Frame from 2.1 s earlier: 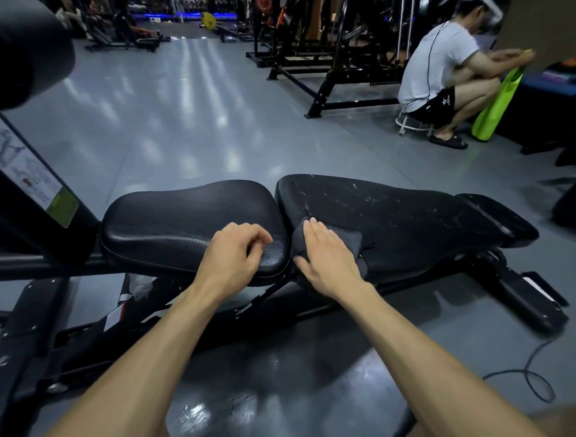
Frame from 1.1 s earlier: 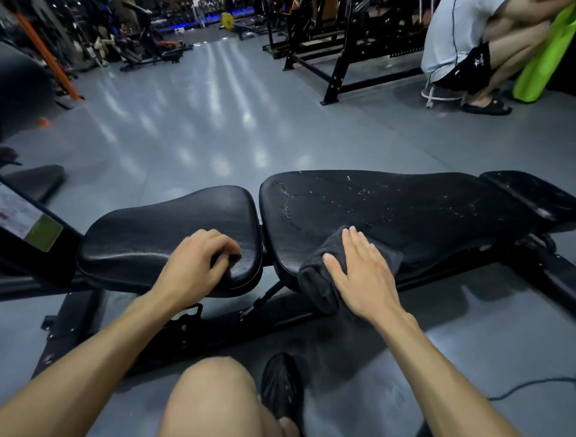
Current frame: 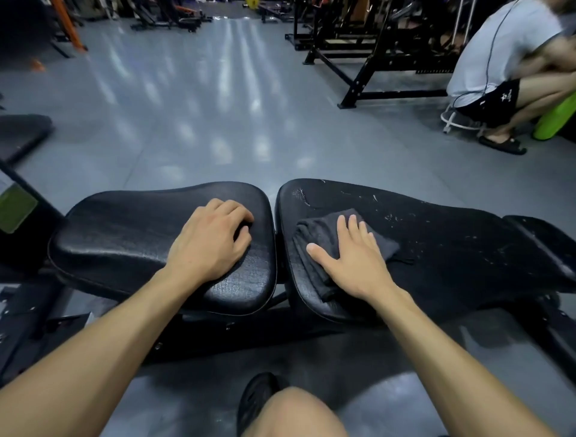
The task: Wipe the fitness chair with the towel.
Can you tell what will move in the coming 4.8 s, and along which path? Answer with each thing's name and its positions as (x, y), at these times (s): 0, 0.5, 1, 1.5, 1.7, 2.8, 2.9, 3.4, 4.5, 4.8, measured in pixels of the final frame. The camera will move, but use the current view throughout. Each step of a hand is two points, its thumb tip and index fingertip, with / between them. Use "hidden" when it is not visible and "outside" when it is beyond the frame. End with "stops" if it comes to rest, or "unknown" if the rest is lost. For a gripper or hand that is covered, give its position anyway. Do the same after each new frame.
dark gray towel with yellow trim: (340, 251) (334, 253) (324, 255) (352, 215) (328, 219) (305, 204) (323, 223) (328, 270) (468, 287) (431, 290)
left hand: (245, 226)/(248, 221) (242, 225)/(247, 221) (241, 225)/(246, 223) (240, 225)/(245, 223) (241, 225)/(245, 223) (244, 224)/(249, 221) (245, 224)/(249, 222) (244, 225)/(247, 221) (323, 241)/(321, 231) (323, 240)/(315, 230)
right hand: (310, 246)/(343, 217) (326, 247)/(345, 243) (290, 249)/(318, 217) (315, 214)/(337, 190) (299, 229)/(305, 195) (291, 221)/(271, 196) (316, 244)/(291, 215) (305, 295)/(290, 250) (443, 286)/(445, 258) (400, 309)/(395, 267)

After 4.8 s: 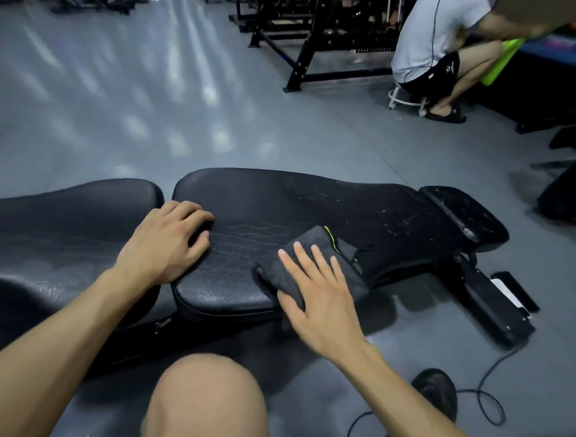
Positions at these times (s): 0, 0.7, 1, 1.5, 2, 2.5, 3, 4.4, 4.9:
dark gray towel with yellow trim: (313, 270) (340, 259) (358, 240) (332, 239) (308, 229) (293, 213) (248, 214) (387, 254) (415, 229)
left hand: (206, 232)/(206, 222) (202, 234)/(205, 225) (201, 235)/(205, 224) (207, 232)/(205, 219) (206, 232)/(201, 216) (205, 231)/(199, 216) (205, 234)/(194, 221) (347, 247)/(341, 236) (331, 234)/(329, 220)
right hand: (282, 293)/(281, 251) (305, 267)/(310, 232) (337, 246)/(337, 221) (310, 253)/(300, 219) (284, 249)/(274, 212) (284, 239)/(262, 208) (235, 239)/(210, 204) (373, 284)/(361, 241) (401, 219)/(400, 203)

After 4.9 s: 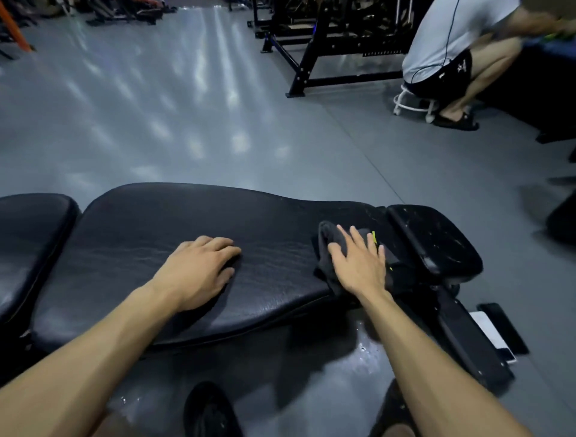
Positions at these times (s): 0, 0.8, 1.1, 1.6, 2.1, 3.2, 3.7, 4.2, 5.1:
dark gray towel with yellow trim: (351, 257) (311, 249) (316, 207) (302, 206) (310, 241) (382, 270) (384, 268) (371, 225) (354, 237)
left hand: (234, 262)/(241, 244) (228, 225)/(241, 219) (216, 222)/(234, 215) (201, 208)/(215, 204) (220, 203)/(236, 196) (299, 220)/(318, 220) (284, 236)/(302, 240) (289, 239)/(305, 238) (276, 240)/(291, 238)
right hand: (333, 246)/(341, 226) (290, 255)/(291, 227) (291, 197)/(303, 186) (284, 210)/(284, 191) (297, 255)/(289, 224) (374, 276)/(372, 244) (369, 264)/(373, 237) (358, 214)/(359, 200) (329, 241)/(328, 213)

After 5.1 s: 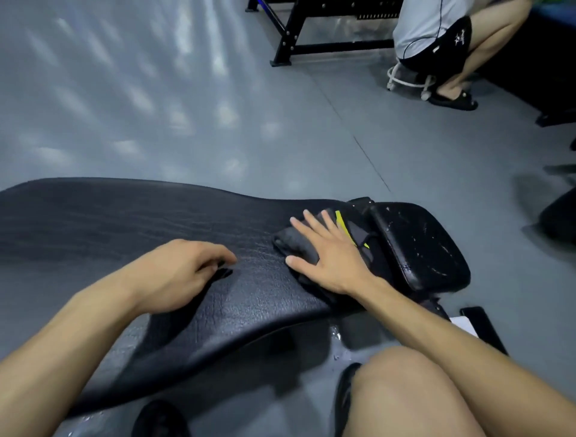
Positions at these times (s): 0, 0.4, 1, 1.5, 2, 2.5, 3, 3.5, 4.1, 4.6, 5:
dark gray towel with yellow trim: (322, 250) (365, 282) (345, 252) (446, 294) (508, 286) (424, 241) (407, 222) (405, 223) (421, 249) (420, 221) (458, 272)
left hand: (216, 261)/(238, 258) (214, 288)/(238, 279) (278, 266)/(301, 261) (340, 289)/(360, 285) (360, 280)/(342, 260) (342, 273)/(337, 256) stops
right hand: (289, 257)/(293, 219) (343, 276)/(352, 242) (318, 247)/(325, 215) (448, 280)/(440, 274) (507, 267)/(498, 262) (392, 231)/(400, 207) (379, 217)/(381, 194) (378, 222)/(376, 199) (401, 257)/(391, 230) (417, 212)/(415, 198) (437, 270)/(444, 247)

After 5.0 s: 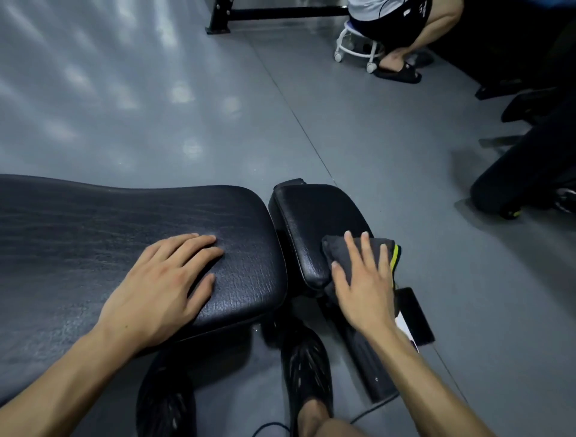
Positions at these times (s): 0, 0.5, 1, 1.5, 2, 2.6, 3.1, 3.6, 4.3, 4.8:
dark gray towel with yellow trim: (360, 263) (336, 236) (332, 260) (335, 261) (350, 271) (338, 269) (357, 266) (362, 269) (362, 269) (372, 256)
right hand: (336, 263)/(349, 234) (297, 224)/(310, 200) (300, 275)/(298, 236) (300, 278)/(311, 231) (328, 272)/(341, 242) (321, 256)/(345, 239) (365, 252)/(396, 265) (372, 251)/(392, 271) (361, 247)/(378, 257) (358, 247)/(386, 259)

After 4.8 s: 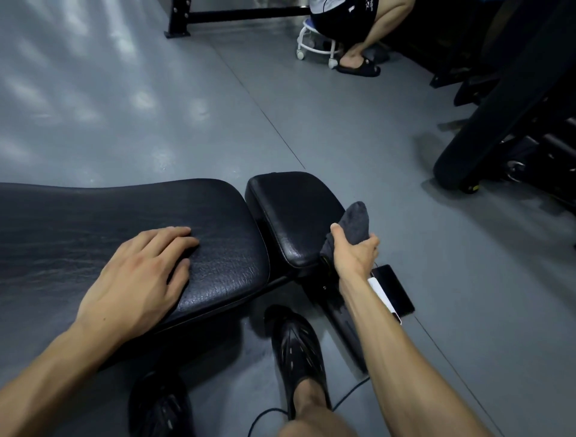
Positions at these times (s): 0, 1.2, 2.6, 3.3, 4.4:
dark gray towel with yellow trim: (347, 232) (317, 185) (247, 180) (278, 239) (282, 252)
right hand: (334, 224)/(360, 234) (307, 182)/(310, 177) (251, 189)/(245, 184) (295, 270)/(281, 279) (289, 291)/(289, 290)

